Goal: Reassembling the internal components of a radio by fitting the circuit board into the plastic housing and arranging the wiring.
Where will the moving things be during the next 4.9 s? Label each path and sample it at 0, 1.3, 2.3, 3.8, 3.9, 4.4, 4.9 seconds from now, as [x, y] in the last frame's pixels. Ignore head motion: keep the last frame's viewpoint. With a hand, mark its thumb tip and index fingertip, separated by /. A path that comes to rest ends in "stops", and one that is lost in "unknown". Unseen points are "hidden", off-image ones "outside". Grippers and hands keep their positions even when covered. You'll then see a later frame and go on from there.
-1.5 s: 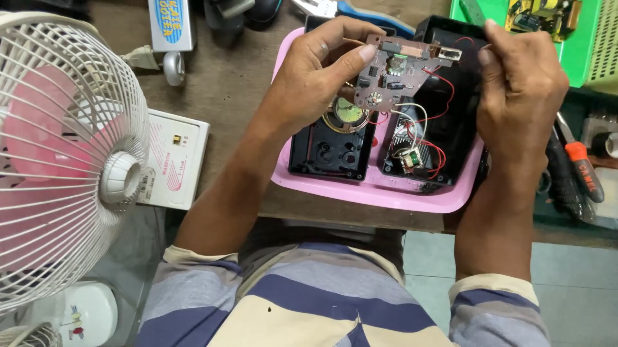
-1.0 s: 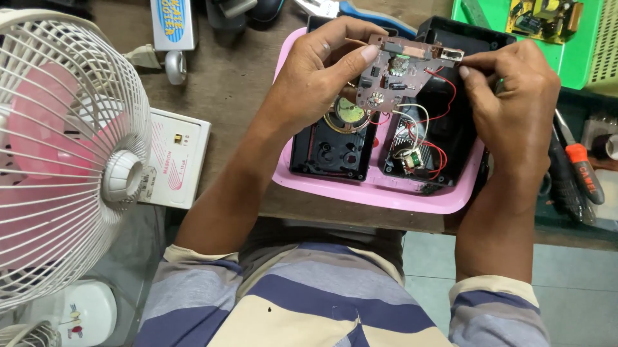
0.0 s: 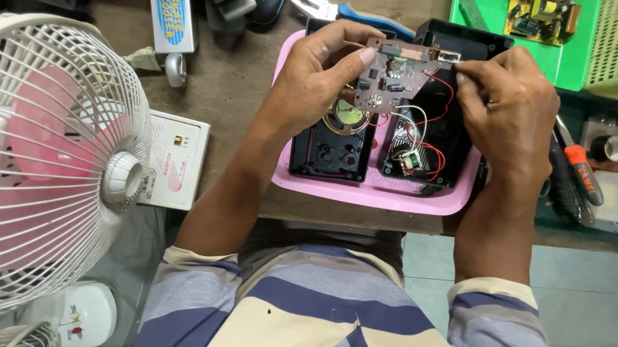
brown radio circuit board with wires: [396, 75] [404, 81] [418, 69] [411, 75] [410, 78] [407, 87] [412, 89]
left hand: [371, 54]/[384, 41] [378, 60]/[392, 51] [368, 49]/[384, 36] [389, 76]/[404, 38] [389, 78]/[404, 42] [391, 77]/[409, 47] [394, 93]/[402, 64]
right hand: [462, 73]/[461, 62] [446, 79]/[454, 54] [466, 63]/[467, 51] [453, 71]/[462, 56] [452, 73]/[460, 58] [457, 88]/[456, 54] [443, 101]/[452, 69]

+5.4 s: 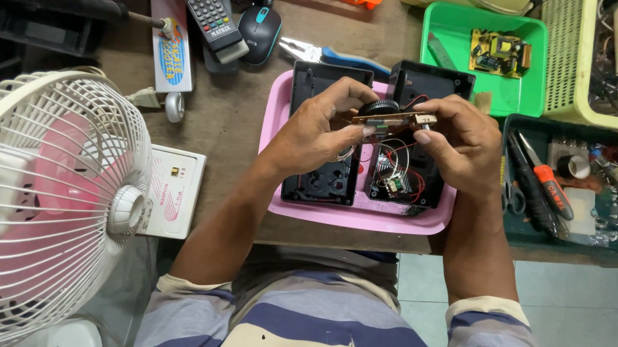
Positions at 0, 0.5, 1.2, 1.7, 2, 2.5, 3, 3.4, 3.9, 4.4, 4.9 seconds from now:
brown radio circuit board with wires: [388, 122] [390, 121] [391, 121] [388, 123] [386, 124] [381, 129] [379, 124] [375, 124] [377, 125] [380, 117] [382, 124]
left hand: [373, 131]/[375, 107] [381, 140]/[392, 99] [377, 124]/[389, 97] [376, 127]/[387, 96] [374, 119]/[386, 94] [367, 109]/[387, 93] [377, 128]/[388, 93] [379, 132]/[386, 100] [382, 138]/[386, 105] [383, 134]/[380, 95] [382, 144]/[382, 102]
right hand: [418, 130]/[420, 108] [414, 127]/[443, 99] [417, 118]/[439, 109] [415, 117]/[437, 108] [416, 114]/[435, 106] [421, 109]/[429, 92] [420, 110]/[424, 99] [412, 112]/[418, 104] [419, 112]/[417, 105] [418, 109]/[429, 113] [415, 113]/[425, 114]

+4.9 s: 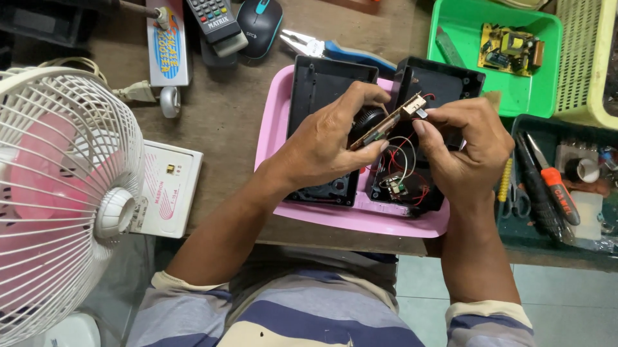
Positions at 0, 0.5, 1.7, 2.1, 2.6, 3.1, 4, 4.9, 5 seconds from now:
brown radio circuit board with wires: [384, 125] [385, 131] [388, 132] [389, 133] stops
left hand: [384, 147]/[385, 103] [381, 150]/[404, 100] [383, 149]/[408, 104] [387, 149]/[408, 101] [389, 148]/[408, 103] stops
right hand: [420, 115]/[430, 116] [416, 117]/[427, 117] [419, 120]/[431, 100] [425, 119]/[426, 108] [409, 119]/[433, 119] [413, 120]/[430, 119] [412, 122]/[431, 127] [425, 124]/[432, 116] [425, 123]/[432, 115]

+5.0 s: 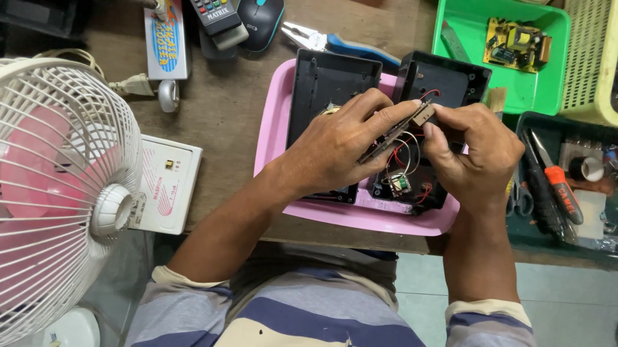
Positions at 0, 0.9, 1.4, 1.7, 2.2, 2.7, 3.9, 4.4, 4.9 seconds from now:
right hand: [430, 120]/[438, 111] [420, 120]/[442, 104] [415, 119]/[438, 117] [419, 119]/[436, 121] [422, 122]/[436, 127] [427, 122]/[447, 106] [426, 118]/[446, 118] [418, 120]/[441, 124] [420, 121]/[437, 125]

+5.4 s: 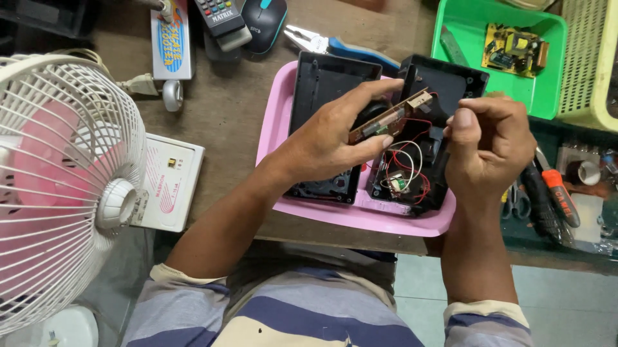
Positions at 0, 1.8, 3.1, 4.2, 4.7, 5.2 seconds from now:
brown radio circuit board with wires: [386, 121] [364, 104] [368, 108] [376, 132] [376, 136] [371, 123]
left hand: [387, 140]/[400, 83] [371, 111]/[378, 77] [368, 119]/[378, 82] [358, 112]/[368, 83] [354, 105]/[362, 105] [344, 97]/[353, 92]

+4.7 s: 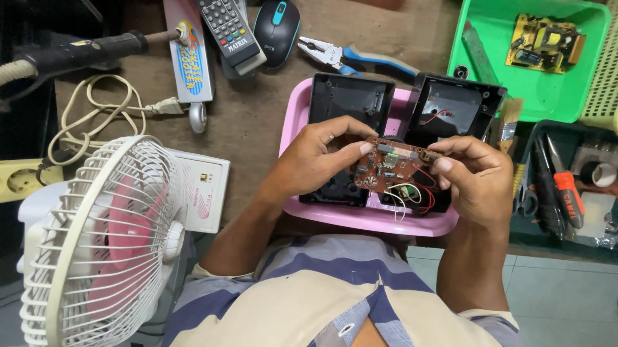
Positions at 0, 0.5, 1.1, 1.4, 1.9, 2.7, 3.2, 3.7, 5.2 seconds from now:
brown radio circuit board with wires: [389, 164] [384, 152] [365, 137] [361, 138] [359, 148] [362, 171] [354, 173] [351, 170] [366, 149]
left hand: [369, 145]/[376, 141] [359, 139]/[368, 130] [339, 130]/[344, 118] [335, 136]/[339, 123] [329, 157]/[331, 142] [338, 199]/[334, 186] [333, 200]/[331, 189] [325, 194]/[323, 183] [340, 169]/[336, 159]
right hand: [438, 159]/[436, 146] [437, 161]/[441, 129] [390, 214]/[387, 201] [348, 222]/[335, 197] [359, 214]/[355, 178] [388, 192]/[385, 187] [379, 194]/[393, 180] [380, 190]/[374, 184] [388, 192]/[376, 185]

